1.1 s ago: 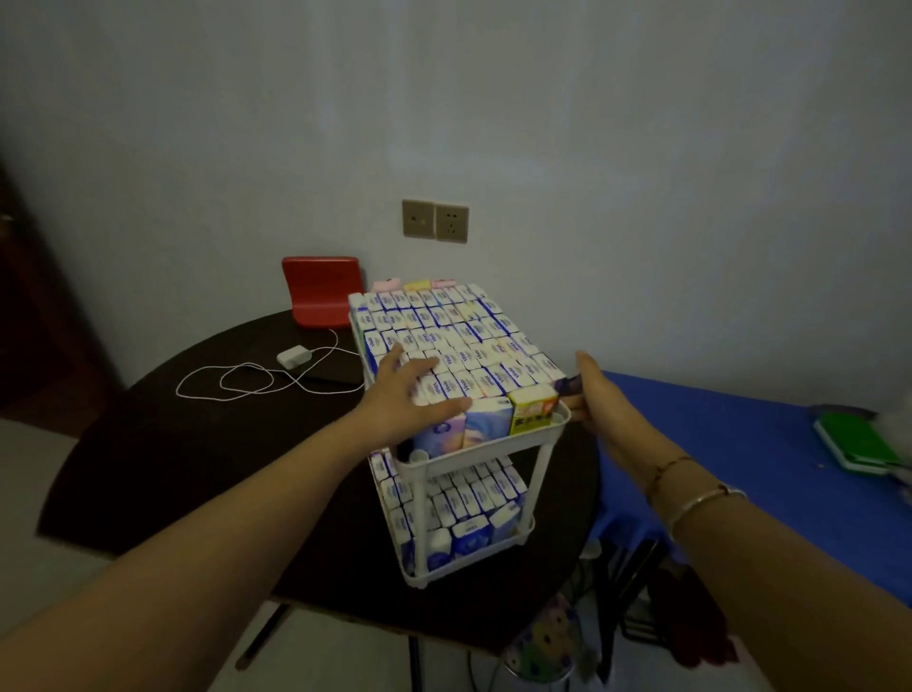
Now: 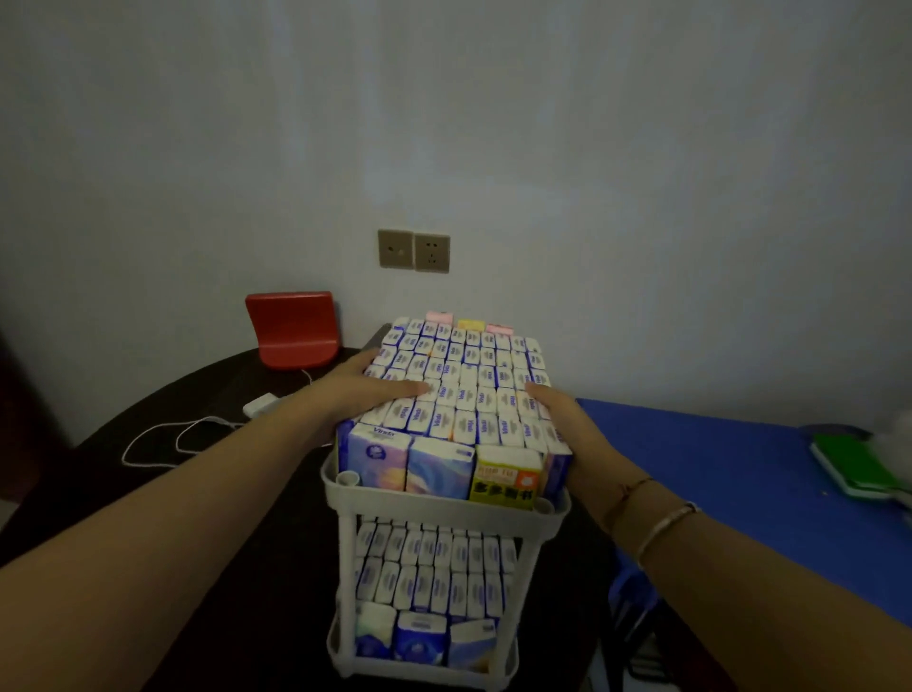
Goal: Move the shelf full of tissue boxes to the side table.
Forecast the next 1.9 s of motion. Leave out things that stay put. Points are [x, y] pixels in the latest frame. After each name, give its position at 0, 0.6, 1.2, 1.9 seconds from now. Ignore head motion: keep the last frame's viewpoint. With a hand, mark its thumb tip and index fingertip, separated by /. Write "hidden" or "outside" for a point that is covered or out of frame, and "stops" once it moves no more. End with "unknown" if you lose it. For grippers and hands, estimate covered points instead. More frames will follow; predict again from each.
white two-tier shelf full of tissue packs: [445, 478] [644, 398] [783, 406] [792, 411]
left hand: [427, 384]/[403, 359] [645, 318]/[590, 297] [783, 353]/[736, 332] [781, 351]/[721, 337]
right hand: [521, 389]/[511, 393] [717, 332]/[703, 341] [830, 356]/[806, 367] [851, 363]/[852, 365]

